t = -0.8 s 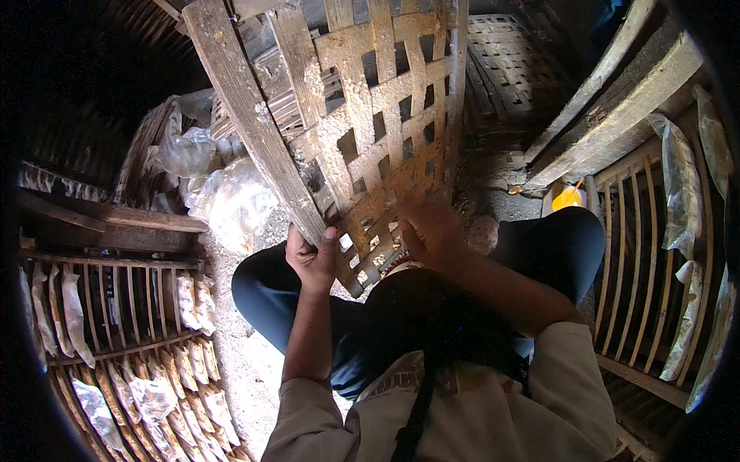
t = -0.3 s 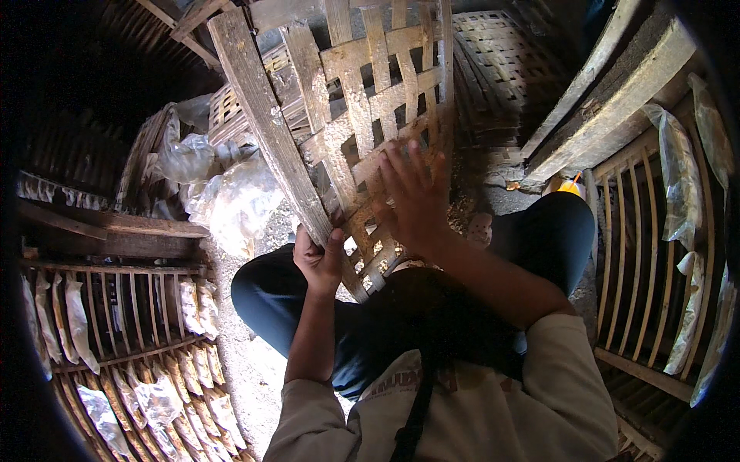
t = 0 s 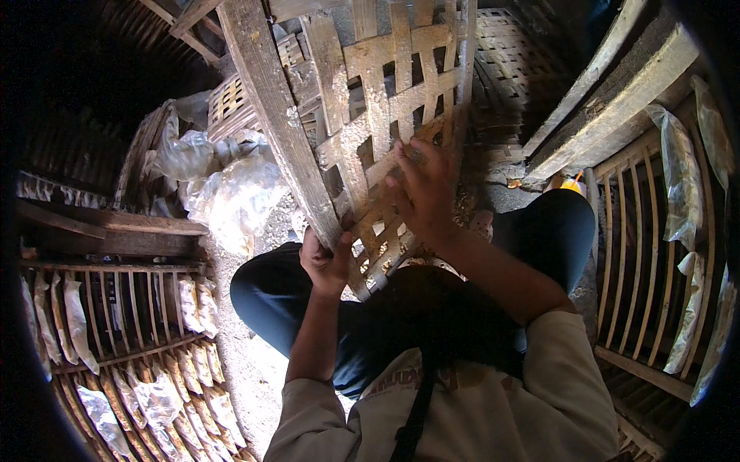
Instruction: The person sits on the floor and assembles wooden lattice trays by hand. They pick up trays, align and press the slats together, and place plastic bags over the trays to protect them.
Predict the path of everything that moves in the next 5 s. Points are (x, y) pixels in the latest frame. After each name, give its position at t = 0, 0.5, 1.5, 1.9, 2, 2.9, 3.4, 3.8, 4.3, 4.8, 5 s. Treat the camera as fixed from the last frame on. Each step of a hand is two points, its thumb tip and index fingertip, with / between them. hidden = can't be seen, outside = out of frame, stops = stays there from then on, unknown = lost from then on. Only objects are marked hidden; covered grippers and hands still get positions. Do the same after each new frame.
woven bamboo lattice tray: (376, 133) (380, 123) (386, 119) (390, 123) (391, 126) (387, 134) (388, 140) (395, 154) (391, 173) (384, 178) (379, 173)
left hand: (346, 233)/(334, 217) (352, 230)/(342, 213) (350, 228)/(341, 211) (349, 228)/(340, 211) (350, 229)/(340, 211) (349, 232)/(337, 214) (345, 230)/(338, 215) (353, 233)/(344, 216) (339, 218)/(326, 197) (337, 191)/(326, 181) (331, 192)/(322, 182)
right hand: (393, 180)/(399, 146) (360, 199)/(362, 153) (343, 198)/(348, 140) (350, 198)/(349, 148) (347, 205)/(345, 157) (345, 262)/(328, 223) (347, 223)/(334, 173) (384, 149)/(379, 109) (383, 120)/(404, 96) (366, 169)/(358, 137) (390, 231)/(373, 207)

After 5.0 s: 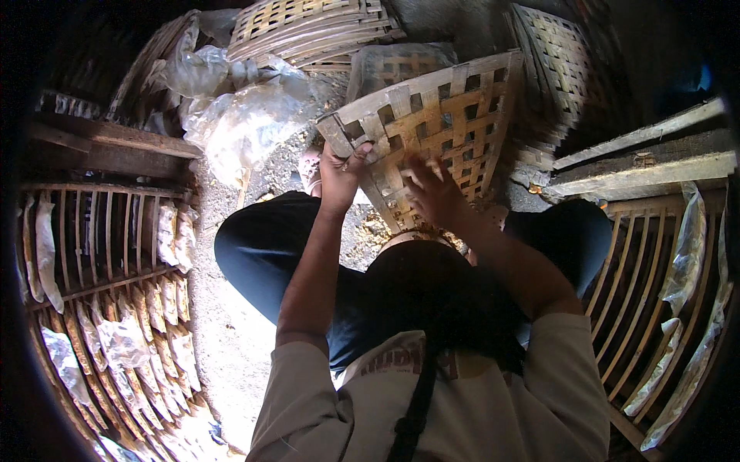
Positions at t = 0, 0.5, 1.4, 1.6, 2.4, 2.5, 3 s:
woven bamboo lattice tray: (430, 141) (430, 144) (444, 145) (439, 150) (411, 174) (413, 172) (398, 168)
left hand: (370, 146)/(361, 132) (372, 154)/(364, 141) (371, 157)/(364, 146) (358, 162)/(354, 151) (390, 156)/(364, 135) (392, 150)/(366, 147) (388, 139)/(358, 139)
right hand: (414, 203)/(403, 173) (418, 191)/(414, 161) (418, 192)/(403, 165) (446, 165)/(465, 132) (448, 149)/(456, 126) (450, 150)/(458, 126) (463, 156)/(475, 123)

